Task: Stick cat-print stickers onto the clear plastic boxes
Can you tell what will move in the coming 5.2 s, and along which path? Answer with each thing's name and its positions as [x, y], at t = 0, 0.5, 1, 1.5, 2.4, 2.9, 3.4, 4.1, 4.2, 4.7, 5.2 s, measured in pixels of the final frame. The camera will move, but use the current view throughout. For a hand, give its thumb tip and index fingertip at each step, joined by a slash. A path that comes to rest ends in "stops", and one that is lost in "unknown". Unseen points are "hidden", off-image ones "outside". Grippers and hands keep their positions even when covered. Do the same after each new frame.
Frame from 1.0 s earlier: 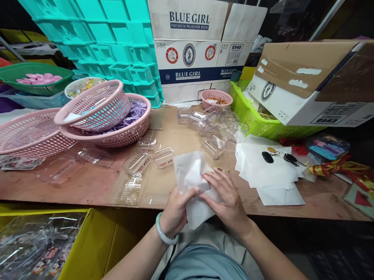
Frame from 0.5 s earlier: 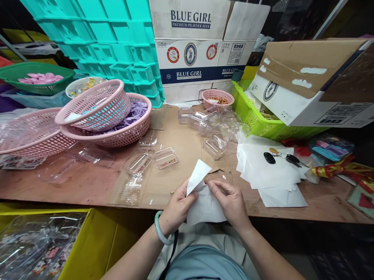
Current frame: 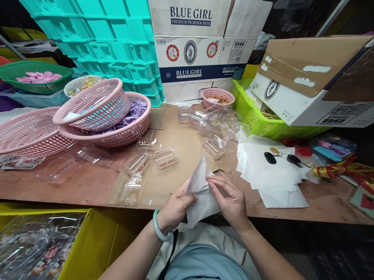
white sticker backing sheet: [202, 194] [197, 186] stops
clear plastic box: [215, 146] [215, 146] [215, 146] [216, 147] [190, 174] [190, 174] [189, 172] [159, 158] [157, 157] [154, 134] outside
clear plastic box: [165, 159] [165, 159] [165, 159] [165, 159] [165, 159] [165, 159] [165, 159] [159, 153] [159, 152] [155, 129] outside
clear plastic box: [137, 164] [137, 164] [137, 164] [137, 164] [137, 164] [137, 164] [137, 164] [142, 153] [145, 149] [140, 147] outside
clear plastic box: [147, 141] [147, 141] [147, 141] [147, 141] [147, 141] [147, 141] [147, 141] [147, 141] [147, 142] [138, 140] hidden
cat-print sticker: [207, 179] [236, 168] [204, 173] [219, 139] [195, 174] [194, 175] [192, 173] [159, 161] [157, 160] [156, 135] hidden
left hand: [201, 197]/[203, 179] [192, 186]/[186, 173] [198, 177]/[201, 174] [183, 166]/[183, 155] [179, 174]/[182, 167] [179, 174]/[181, 167] [188, 175]/[183, 168] [144, 162]/[146, 138] [146, 159]/[147, 136] [141, 151]/[136, 139] unknown
right hand: [211, 186]/[207, 183] [237, 174]/[239, 167] [213, 167]/[207, 167] [207, 161]/[218, 140] [195, 175]/[197, 178] [193, 174]/[194, 178] [202, 169]/[211, 165] [160, 163]/[156, 143] [162, 165]/[155, 144] [148, 136]/[162, 127] outside

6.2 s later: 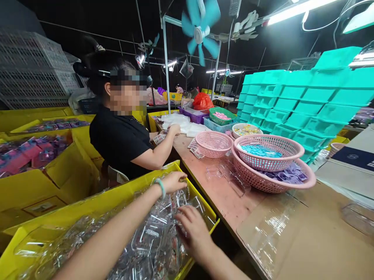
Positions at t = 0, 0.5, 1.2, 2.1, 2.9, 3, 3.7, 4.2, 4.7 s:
cat-print sticker sheet: hidden hidden [256, 127] outside outside outside outside outside outside
right hand: [179, 229]/[173, 219] [216, 206]/[216, 189] [225, 213]/[227, 198] unknown

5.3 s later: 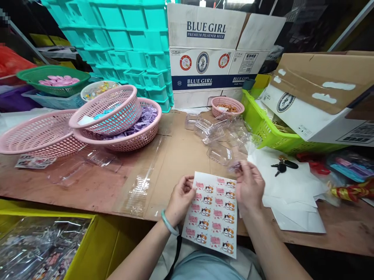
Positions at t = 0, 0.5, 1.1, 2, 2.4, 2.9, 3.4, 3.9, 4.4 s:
clear plastic box: [220, 154] [220, 154] [220, 153] [207, 177] [208, 180] [209, 182] [209, 182] [212, 181] [160, 162]
cat-print sticker: [236, 166] [216, 172] [231, 152] [221, 167] [213, 178] [212, 181] [212, 182] [215, 182] [162, 164]
left hand: [198, 187]/[195, 178] [212, 169]/[215, 172] [213, 157]/[211, 152] [199, 176]/[199, 172] [202, 179]/[202, 171] [202, 182]/[202, 172] [204, 180]/[204, 173] [209, 183]/[205, 175] [160, 166]/[153, 156]
right hand: [245, 164]/[242, 164] [221, 175]/[220, 166] [233, 146]/[233, 148] [220, 173]/[225, 165] [219, 174]/[223, 173] [216, 176]/[221, 177] [216, 178]/[218, 179] [215, 178]/[231, 163] [199, 238]/[189, 201]

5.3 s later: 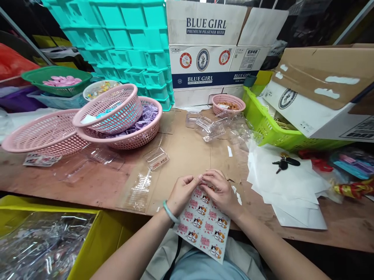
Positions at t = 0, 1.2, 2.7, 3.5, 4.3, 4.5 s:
cat-print sticker sheet: [204, 220] [215, 214] [212, 192] [217, 194] [214, 210] [214, 217]
cat-print sticker: hidden [202, 177] [219, 160] [217, 162] hidden hidden
left hand: [202, 177]/[205, 186] [201, 170]/[197, 180] [214, 171]/[210, 157] [211, 198]/[210, 185] [210, 171]/[208, 160] [216, 173]/[217, 162]
right hand: [204, 185]/[199, 181] [205, 181]/[201, 176] [220, 162]/[222, 163] [213, 163]/[213, 164] [247, 141]/[247, 124] [250, 142]/[248, 124]

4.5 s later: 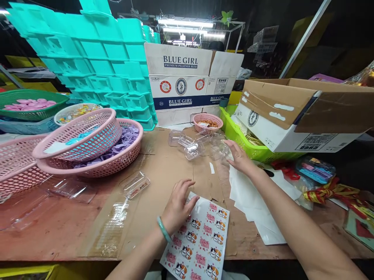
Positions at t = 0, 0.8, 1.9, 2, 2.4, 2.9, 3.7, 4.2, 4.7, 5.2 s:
cat-print sticker sheet: [198, 237] [198, 237] [198, 237] [198, 237] [198, 237] [198, 237] [198, 237] [198, 237] [198, 248] [199, 227]
clear plastic box: [221, 151] [186, 208] [178, 212] [178, 212] [179, 210] [180, 209] [179, 207] [180, 202] [131, 197] [129, 197]
cat-print sticker: hidden [220, 166] [181, 205] [181, 205] [183, 202] [183, 202] [179, 205] [182, 206] [133, 201] [132, 201]
left hand: [196, 197]/[196, 184] [178, 205]/[179, 197] [175, 206]/[182, 194] [175, 206]/[183, 194] [174, 207]/[183, 194] [175, 206]/[182, 193] [181, 212]/[184, 198] [176, 214]/[172, 198] [134, 209]/[127, 196] [183, 221]/[182, 212]
right hand: [227, 159]/[223, 143] [214, 179]/[213, 170] [177, 209]/[179, 211] [176, 209]/[178, 208] [175, 209]/[176, 205] [174, 209]/[175, 203] [179, 205]/[179, 201] [183, 199]/[185, 190] [186, 249]/[189, 207] outside/[189, 262]

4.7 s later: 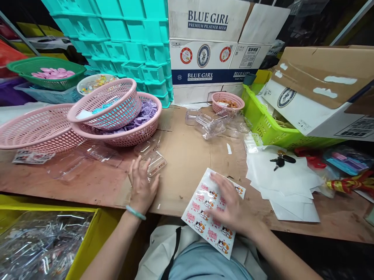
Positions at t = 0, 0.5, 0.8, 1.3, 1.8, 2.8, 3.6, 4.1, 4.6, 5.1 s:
cat-print sticker sheet: [214, 212] [215, 196] [217, 197] [217, 205] [213, 217] [209, 216] stops
clear plastic box: hidden hidden hidden hidden hidden [223, 151] [204, 176] stops
cat-print sticker: hidden [210, 183] [213, 186] [214, 185] [217, 180] [238, 148] [219, 159] [206, 176] [203, 177] [203, 177]
left hand: [159, 174]/[153, 161] [206, 188]/[203, 181] [216, 188]/[215, 187] [216, 192]/[218, 189] [219, 180]/[224, 180] [212, 160]/[190, 146] [210, 182]/[204, 165] [208, 188]/[205, 166] [207, 189]/[205, 166] [207, 184]/[205, 166]
right hand: [207, 209]/[210, 178] [222, 236]/[212, 218] [217, 190]/[214, 178] [218, 179]/[214, 178] [220, 191]/[217, 178] [237, 145]/[240, 137] [225, 155]/[222, 155] [211, 172]/[210, 173] [208, 173]/[206, 175] [208, 174]/[206, 174]

